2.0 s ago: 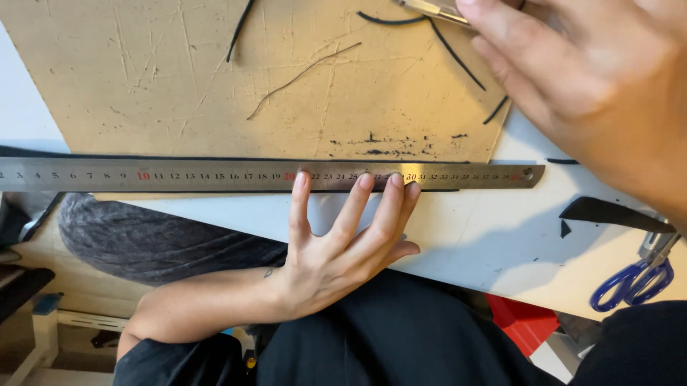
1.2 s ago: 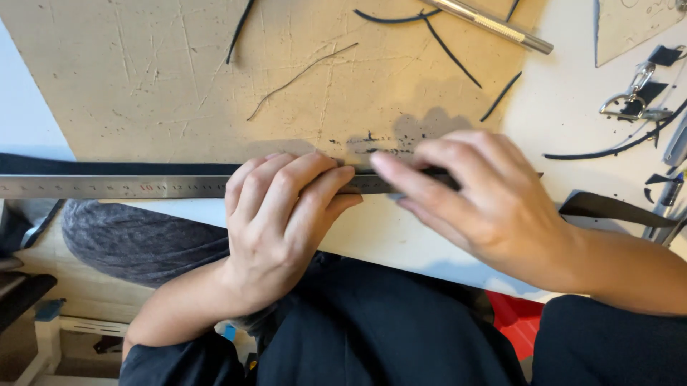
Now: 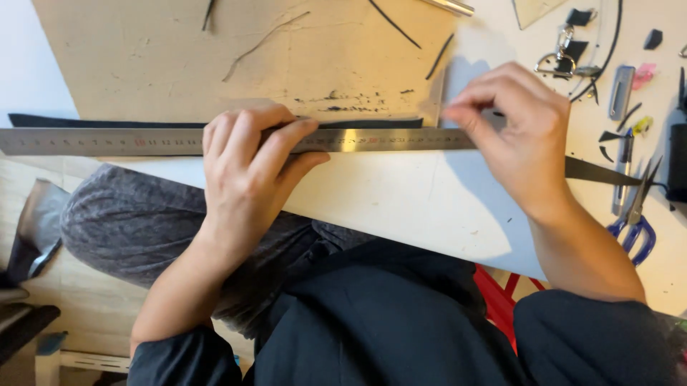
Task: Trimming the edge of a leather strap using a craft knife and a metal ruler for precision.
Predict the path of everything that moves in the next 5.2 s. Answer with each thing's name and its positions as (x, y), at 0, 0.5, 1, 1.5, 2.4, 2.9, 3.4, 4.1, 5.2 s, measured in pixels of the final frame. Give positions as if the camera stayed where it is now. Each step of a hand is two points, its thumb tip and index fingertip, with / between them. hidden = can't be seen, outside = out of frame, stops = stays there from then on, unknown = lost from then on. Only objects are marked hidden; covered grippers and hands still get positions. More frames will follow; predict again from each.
metal ruler: (274, 140) (281, 141) (291, 127) (312, 136) (308, 125) (308, 133) (316, 133) (325, 135) (325, 134)
long black leather strap: (215, 123) (215, 123) (272, 113) (290, 126) (299, 124) (297, 130) stops
left hand: (327, 145)/(307, 122) (332, 148)/(309, 132) (252, 147)/(232, 131) (207, 137)/(198, 130) (197, 119)/(200, 124) (274, 176)/(266, 149) (288, 178)/(284, 148) (343, 212)/(319, 143) (341, 210)/(320, 139)
right hand: (442, 107)/(452, 107) (400, 149)/(421, 110) (439, 145)/(456, 102) (450, 145)/(466, 109) (388, 135)/(398, 108) (391, 138)/(401, 113) (390, 140)/(401, 116) (393, 134)/(405, 107) (388, 136)/(400, 110)

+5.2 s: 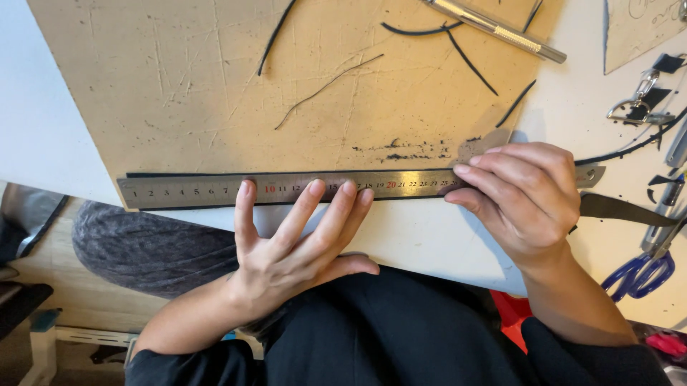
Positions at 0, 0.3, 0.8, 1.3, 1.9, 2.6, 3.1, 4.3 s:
metal ruler: (374, 186) (372, 185) (367, 187) (362, 188) (358, 189) (356, 184) (343, 187) (358, 183)
silver craft knife: (496, 28) (496, 28) (427, 150) (395, 189) (400, 191) (456, 188) (382, 192) (477, 189)
left hand: (386, 266)/(369, 194) (361, 234)/(368, 197) (352, 210)/(369, 198) (354, 210)/(367, 197) (354, 205)/(367, 190) stops
right hand: (445, 195)/(460, 167) (468, 167)/(486, 117) (434, 141)/(405, 132) (392, 199)/(362, 178) (388, 196)/(383, 188) (463, 222)/(411, 172) (359, 201)/(341, 185) (487, 231)/(431, 172)

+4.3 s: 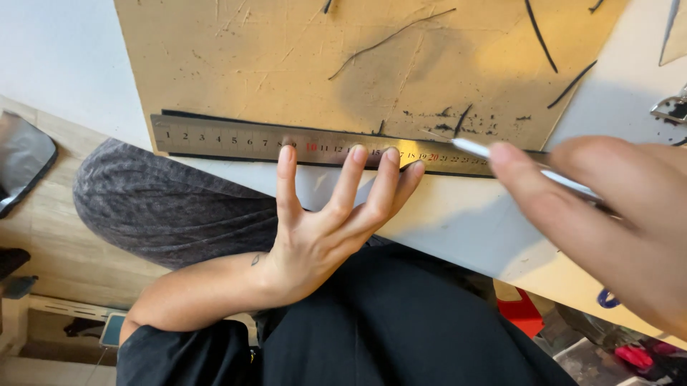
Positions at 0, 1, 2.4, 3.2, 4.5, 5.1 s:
silver craft knife: (537, 170) (517, 166) (524, 162) (540, 166) (526, 165) (558, 167)
left hand: (390, 180)/(420, 162) (401, 175)/(424, 161) (407, 196)/(435, 155) (408, 188)/(438, 155) (415, 183)/(437, 155) (411, 187)/(440, 156)
right hand: (552, 213)/(498, 145) (511, 182)/(481, 144) (513, 186)/(478, 147) (502, 183)/(497, 158) (519, 172)/(486, 148) (536, 185)/(541, 164)

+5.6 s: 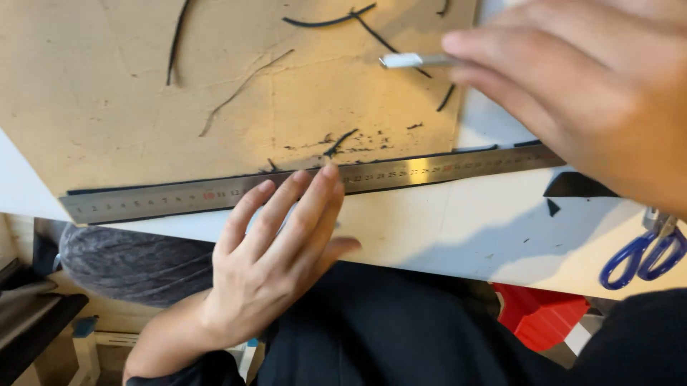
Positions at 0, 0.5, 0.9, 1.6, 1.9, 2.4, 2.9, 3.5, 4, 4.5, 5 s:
metal ruler: (333, 179) (338, 189) (310, 202) (302, 205) (290, 203) (280, 185) (276, 184) (285, 179) (286, 179) (278, 180) (286, 179)
silver craft knife: (440, 113) (439, 49) stops
long black leather strap: (284, 172) (284, 172) (284, 172) (270, 185) (265, 185) (238, 171) stops
left hand: (360, 240)/(341, 189) (333, 203)/(333, 207) (386, 239)/(415, 201) (201, 234)/(150, 196) (193, 223)/(188, 206) (272, 194)/(262, 194) (272, 190)/(278, 180) (274, 179)/(278, 176) (271, 180)/(277, 176) (251, 179)/(253, 180) (289, 182)/(288, 181)

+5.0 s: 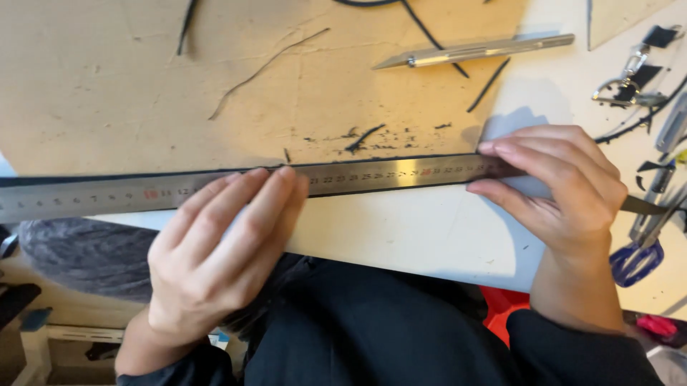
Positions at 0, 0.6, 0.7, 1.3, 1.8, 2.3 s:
silver craft knife: (478, 50) (478, 50) (478, 50) (478, 50) (479, 72) (402, 171)
left hand: (301, 187)/(302, 186) (381, 239)/(369, 192) (383, 242)/(368, 191) (385, 241)/(373, 191) (402, 258)/(376, 190) (402, 257)/(375, 191)
right hand: (460, 184)/(501, 144) (462, 177)/(475, 163) (461, 176)/(475, 162) (461, 177)/(472, 162) (468, 60)/(475, 58) (381, 190)/(347, 156)

